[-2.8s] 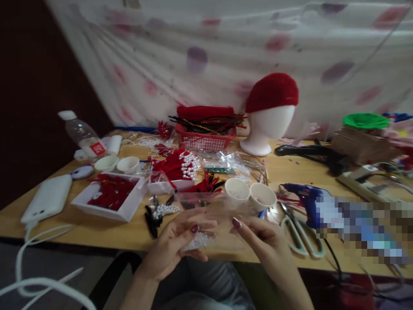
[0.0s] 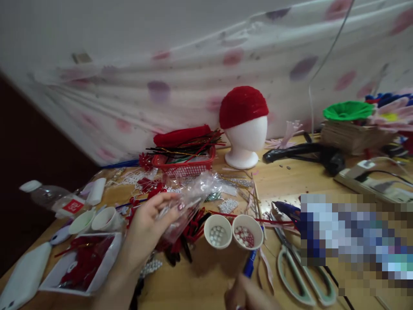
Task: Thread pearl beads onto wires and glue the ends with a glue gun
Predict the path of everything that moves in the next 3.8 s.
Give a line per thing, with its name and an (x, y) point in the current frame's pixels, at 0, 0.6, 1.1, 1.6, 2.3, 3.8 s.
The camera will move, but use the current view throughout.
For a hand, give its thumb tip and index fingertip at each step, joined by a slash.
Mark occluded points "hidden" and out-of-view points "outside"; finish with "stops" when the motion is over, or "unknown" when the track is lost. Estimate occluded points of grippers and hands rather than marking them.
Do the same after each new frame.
clear plastic bag of small pearls: (184, 208) (220, 183) stops

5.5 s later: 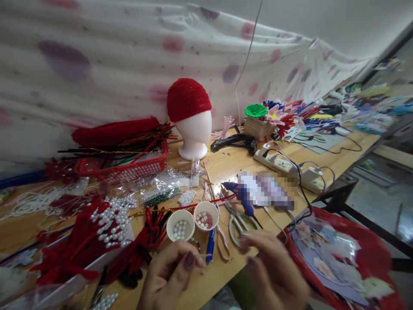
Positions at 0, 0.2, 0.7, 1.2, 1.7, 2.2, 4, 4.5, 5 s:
clear plastic bag of small pearls: (177, 177) (177, 177) (177, 177) (177, 177) (177, 177) (177, 177) (177, 177) (188, 178) (170, 167)
thin white wire with beads: (208, 256) (203, 254) (202, 279) (203, 256) (179, 262) (176, 279) (197, 260) (194, 259) (190, 258)
left hand: (196, 249)/(201, 270) (201, 258)/(205, 277) (176, 271)/(175, 291) (146, 250)/(147, 268) (163, 270)/(172, 270) (167, 285)/(175, 295) (185, 226)/(196, 237) (204, 174)/(203, 169) (172, 165)/(175, 161)
right hand: (249, 249)/(245, 236) (207, 260)/(200, 257) (248, 259)/(234, 263) (288, 231)/(277, 238) (254, 245)/(249, 232) (180, 290)/(165, 272) (206, 263)/(205, 271) unknown

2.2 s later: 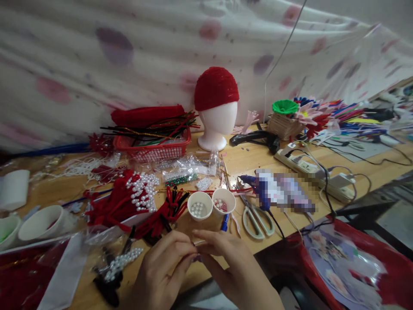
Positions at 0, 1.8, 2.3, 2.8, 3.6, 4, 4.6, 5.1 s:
clear plastic bag of small pearls: (199, 164) (199, 164) (208, 166) (196, 151) (143, 227) (143, 223) (151, 210) (158, 215)
thin white wire with beads: (197, 245) (215, 235) (214, 232) (213, 228) (185, 243) (169, 246) (174, 235) (172, 227)
left hand: (189, 247)/(197, 255) (208, 203)/(217, 215) (223, 165)/(221, 160) (199, 148)/(201, 146) (133, 259)/(141, 249) (118, 226)/(118, 230) (128, 205)/(125, 208) (131, 231)/(144, 226)
right hand: (199, 254)/(189, 236) (223, 238)/(222, 245) unknown

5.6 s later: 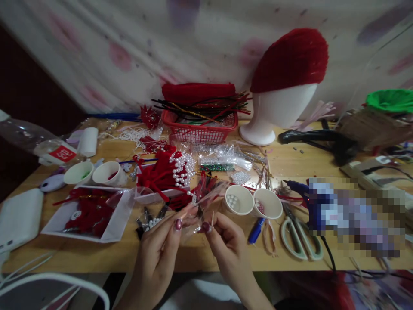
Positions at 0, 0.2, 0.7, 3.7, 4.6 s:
clear plastic bag of small pearls: (201, 208) (202, 201) (204, 211) (203, 194) (203, 194)
thin white wire with beads: (212, 220) (212, 230) (199, 241) (184, 223) (186, 228)
left hand: (179, 222)/(192, 205) (181, 225)/(195, 223) (182, 236)/(199, 241) (165, 206)/(178, 216) (183, 215)/(186, 222)
right hand: (203, 222)/(205, 237) (201, 229)/(211, 248) (197, 252)/(202, 256) (172, 231)/(192, 271) (185, 241)/(211, 263)

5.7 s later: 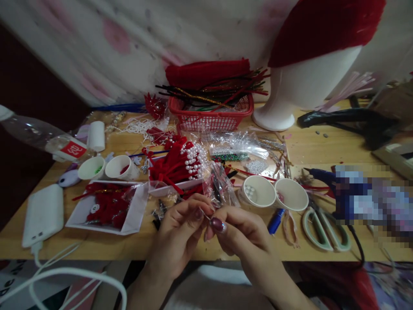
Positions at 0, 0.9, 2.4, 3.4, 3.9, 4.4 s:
thin white wire with beads: (208, 218) (212, 215) (227, 228) (231, 233) (229, 232) (228, 230)
blue glue gun: (336, 186) (336, 186) (336, 186) (336, 186) (307, 229) (267, 290)
left hand: (209, 209)/(210, 214) (210, 207)/(206, 212) (229, 217)/(225, 222) (234, 245)/(232, 242) (230, 245)/(229, 241) (230, 243)/(229, 243)
right hand: (212, 218)/(205, 248) (213, 219)/(205, 236) (232, 228)/(232, 232) (344, 203)/(376, 209) unknown

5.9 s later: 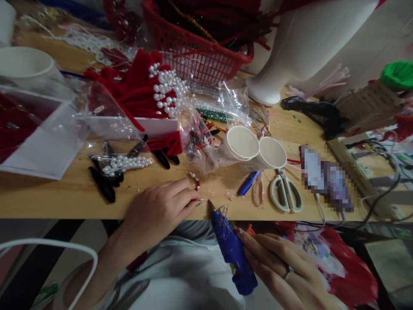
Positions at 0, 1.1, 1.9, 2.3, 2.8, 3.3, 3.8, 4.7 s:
right hand: (259, 266)/(243, 268) (255, 266)/(240, 266) (257, 273)/(238, 262) (251, 273)/(236, 261) (260, 271)/(237, 255) (252, 267)/(231, 255) (242, 268)/(226, 257) (254, 244)/(238, 248)

